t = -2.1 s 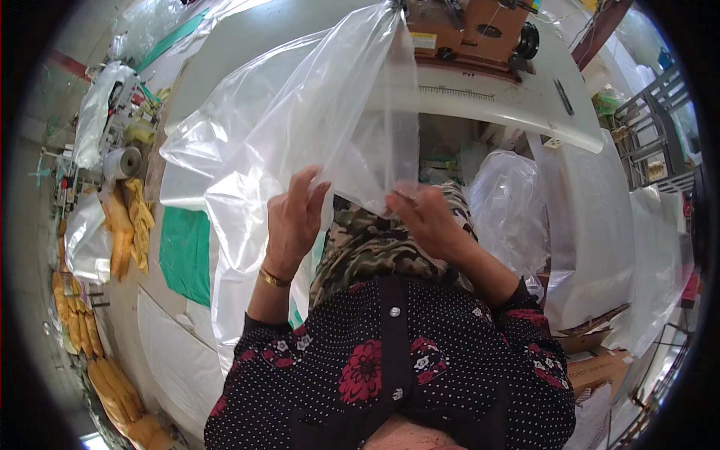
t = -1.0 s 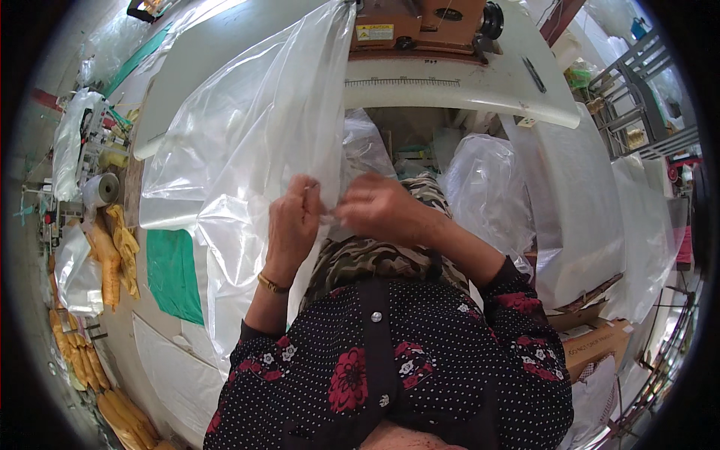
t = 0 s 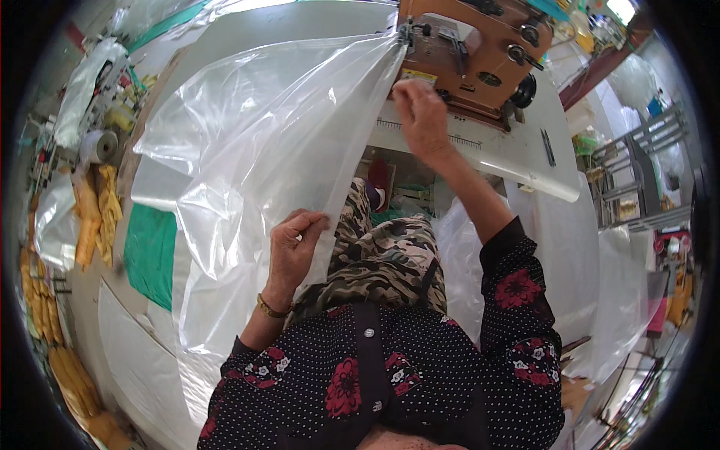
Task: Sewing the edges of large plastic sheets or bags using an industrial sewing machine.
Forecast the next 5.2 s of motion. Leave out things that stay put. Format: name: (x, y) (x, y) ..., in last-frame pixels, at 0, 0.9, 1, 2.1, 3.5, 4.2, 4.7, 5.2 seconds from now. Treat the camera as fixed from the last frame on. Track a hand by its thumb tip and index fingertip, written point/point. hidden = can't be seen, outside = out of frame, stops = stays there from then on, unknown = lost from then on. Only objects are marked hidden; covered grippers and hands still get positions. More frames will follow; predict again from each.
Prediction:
large clear plastic bag: (264, 152) (262, 165) (261, 165) (257, 161) (269, 142) (269, 142) (280, 146) (279, 145)
left hand: (322, 223)/(324, 217) (310, 240)/(324, 210) (310, 239)/(323, 210) (310, 225)/(315, 196) (309, 206)/(306, 201) (316, 212)/(315, 190) (347, 224)/(357, 206) (347, 224)/(356, 208)
right hand: (395, 99)/(392, 92) (385, 99)/(382, 89) (385, 99)/(382, 88) (382, 94)/(376, 88) (386, 84)/(384, 78) (379, 77)/(380, 75) (379, 78)/(389, 57) (399, 76)/(405, 59)

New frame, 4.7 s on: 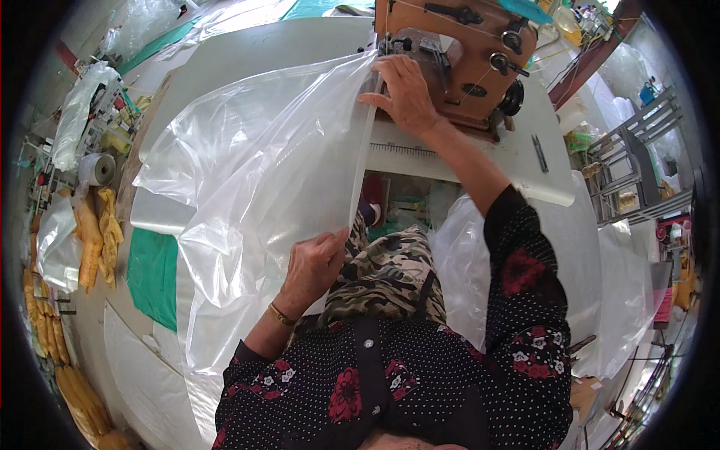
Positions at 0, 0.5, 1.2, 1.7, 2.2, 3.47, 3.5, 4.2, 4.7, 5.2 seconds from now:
large clear plastic bag: (268, 178) (267, 176) (284, 144) (286, 117) (278, 138) (264, 249) (264, 251) (262, 263) (259, 191) (225, 170)
left hand: (339, 249)/(347, 231) (339, 249)/(347, 233) (355, 221)/(365, 203) (366, 132)/(365, 132) (341, 190)/(333, 155) (315, 321)/(312, 318) (316, 321)/(313, 319) (309, 315)/(315, 313) (187, 272)/(183, 274) (295, 333)/(294, 332)
right hand: (361, 101)/(370, 78) (382, 96)/(387, 78) (379, 98)/(380, 76) (377, 99)/(378, 76) (386, 103)/(386, 79) (325, 323)/(322, 318) (322, 322)/(318, 317) (323, 328)/(315, 321) (340, 182)/(365, 163) (210, 210)/(231, 178)

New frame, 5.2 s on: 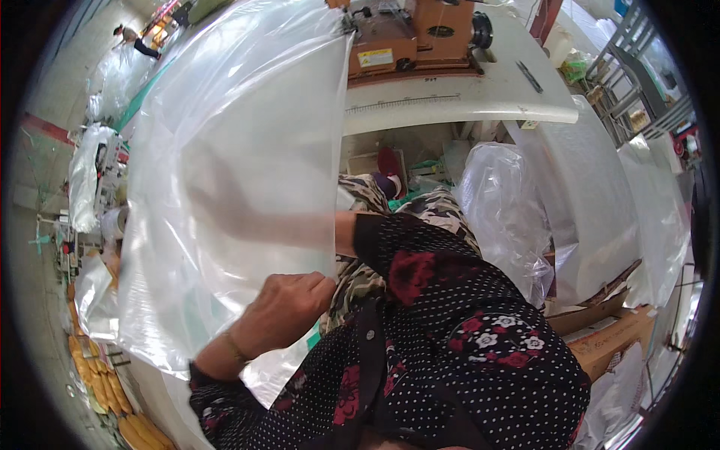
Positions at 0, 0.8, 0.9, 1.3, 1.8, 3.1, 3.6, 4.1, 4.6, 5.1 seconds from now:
large clear plastic bag: (231, 163) (284, 201) (289, 203) (291, 225) (288, 223) (272, 171) (268, 172) (269, 169) (276, 159) (263, 171)
left hand: (325, 297)/(323, 295) (353, 266)/(352, 260) (357, 263)/(355, 259) (357, 263)/(357, 270) (353, 267)/(355, 277) (331, 268)/(319, 248) (333, 269)/(334, 250) (344, 269)/(346, 251) (363, 269)/(368, 250) (362, 271)/(365, 254)
right hand: (229, 210)/(242, 175) (315, 232)/(311, 224) (346, 220)/(342, 215) (364, 218)/(357, 216) (361, 253)/(358, 254) (332, 245)/(340, 228) (345, 197)/(355, 174) (349, 123)/(361, 108) (365, 147)/(362, 145) (271, 204)/(265, 206)

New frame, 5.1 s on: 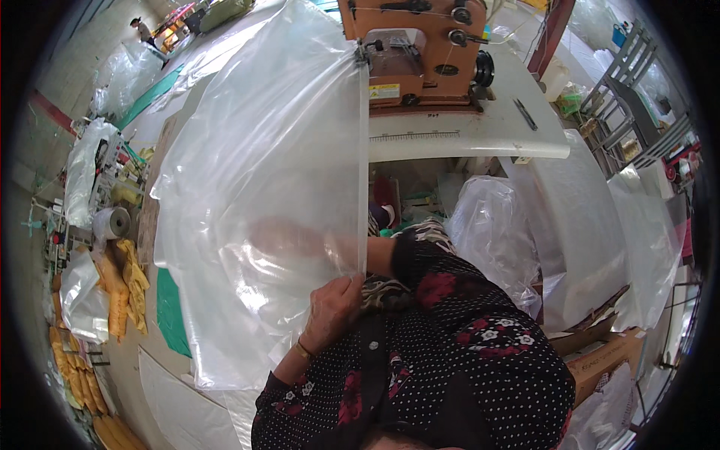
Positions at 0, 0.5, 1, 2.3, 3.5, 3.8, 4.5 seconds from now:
large clear plastic bag: (268, 191) (286, 200) (288, 171) (283, 156) (279, 138) (278, 135) (274, 135)
left hand: (358, 294)/(362, 278) (364, 292)/(368, 273) (380, 275)/(384, 265) (365, 183)/(367, 173) (351, 115)/(352, 110) (355, 114)/(355, 108) (361, 115)/(362, 109)
right hand: (272, 224)/(265, 225) (371, 94)/(367, 113) (365, 111)/(359, 124) (386, 195)/(377, 189) (301, 196)/(291, 187) (364, 144)/(369, 127) (375, 104)/(366, 80)

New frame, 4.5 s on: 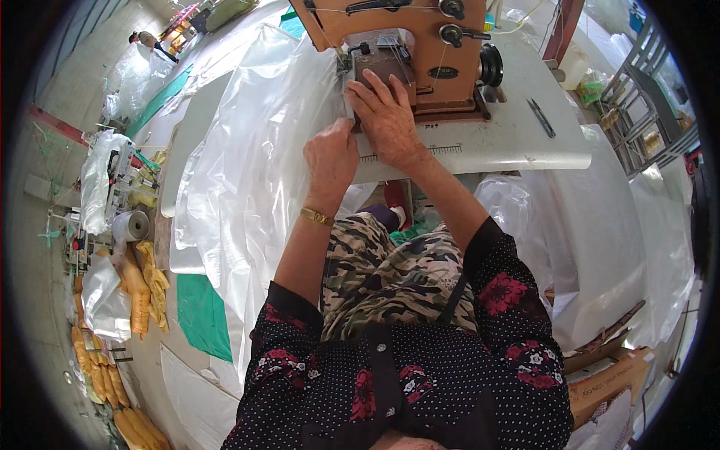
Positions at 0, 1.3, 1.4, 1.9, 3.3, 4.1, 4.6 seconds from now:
large clear plastic bag: (257, 163) (241, 187) (241, 189) (241, 188) (254, 164) (249, 168) (242, 166)
left hand: (348, 132)/(349, 125) (329, 150)/(319, 132) (328, 151)/(318, 134) (331, 138)/(324, 134) (347, 146)/(348, 137) (334, 99)/(336, 93) (337, 89)/(339, 92)
right hand: (363, 118)/(351, 92) (352, 113)/(347, 103) (352, 114)/(347, 104) (351, 115)/(347, 106) (355, 113)/(348, 99) (353, 98)/(347, 83) (354, 95)/(349, 77)

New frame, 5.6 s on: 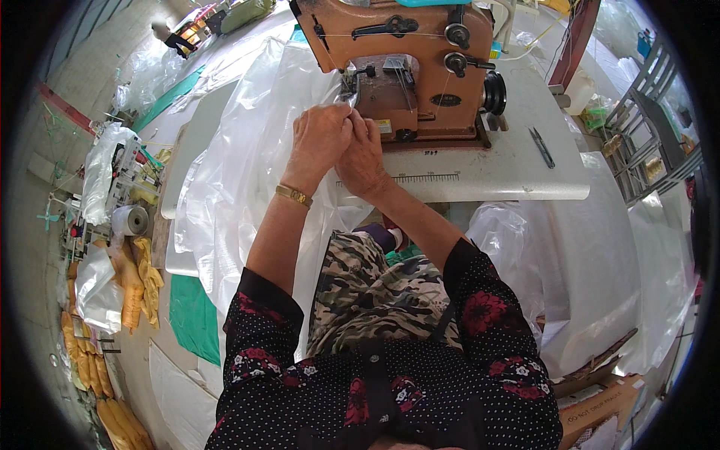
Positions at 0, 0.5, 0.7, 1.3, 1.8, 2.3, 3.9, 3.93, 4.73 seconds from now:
large clear plastic bag: (245, 174) (249, 173) (249, 172) (248, 178) (248, 178) (239, 183) (232, 197) (232, 200) (247, 226)
dark metal thread snips: (541, 147) (541, 147) (541, 147) (541, 147) (541, 147) (541, 144) (526, 150) (531, 149) (527, 138)
left hand: (344, 120)/(346, 113) (346, 131)/(346, 124) (346, 134)/(346, 130) (330, 136)/(335, 124) (320, 112)/(327, 102) (298, 119)/(299, 108) (292, 128)/(290, 127) (292, 128)/(290, 127) (251, 233)/(248, 240)
right hand: (333, 150)/(331, 127) (362, 147)/(356, 123) (364, 135)/(353, 109) (364, 137)/(353, 111) (487, 150)/(498, 140) (529, 144)/(546, 135) (516, 146)/(526, 132) (528, 147)/(538, 135) (527, 140)/(533, 131)

